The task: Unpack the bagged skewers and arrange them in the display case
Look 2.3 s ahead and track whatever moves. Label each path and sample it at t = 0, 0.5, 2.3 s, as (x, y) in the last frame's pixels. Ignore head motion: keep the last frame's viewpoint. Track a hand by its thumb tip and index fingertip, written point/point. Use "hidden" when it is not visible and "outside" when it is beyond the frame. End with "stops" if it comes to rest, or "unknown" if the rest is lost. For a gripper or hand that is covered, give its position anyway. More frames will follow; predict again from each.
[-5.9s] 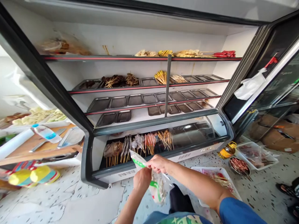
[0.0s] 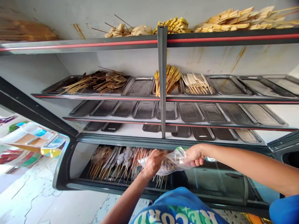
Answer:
clear plastic bag with green stripe: (169, 162) (169, 157) (177, 158)
bunch of pale meat skewers: (167, 166) (180, 156) (190, 152)
left hand: (162, 156)/(168, 155) (152, 147)/(156, 146) (194, 168)/(194, 183)
right hand: (182, 168)/(189, 166) (203, 165)/(209, 166) (198, 164)/(203, 176)

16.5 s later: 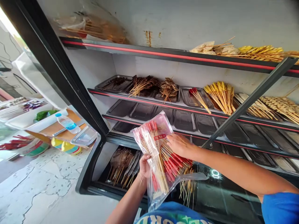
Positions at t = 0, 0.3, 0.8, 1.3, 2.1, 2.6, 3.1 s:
plastic bag of red skewers: (160, 156) (158, 152) (157, 148) (158, 145) (152, 144) (146, 140) (145, 142)
bunch of red-tipped skewers: hidden hidden hidden (179, 143) (167, 130) (163, 133) (159, 135)
left hand: (150, 157)/(155, 151) (149, 149)/(156, 146) (155, 146)/(159, 144) (155, 143)/(160, 138) unknown
right hand: (168, 144)/(169, 145) (164, 153)/(167, 152) (171, 171)/(176, 166) (176, 172)/(182, 165) (169, 146)/(171, 146) unknown

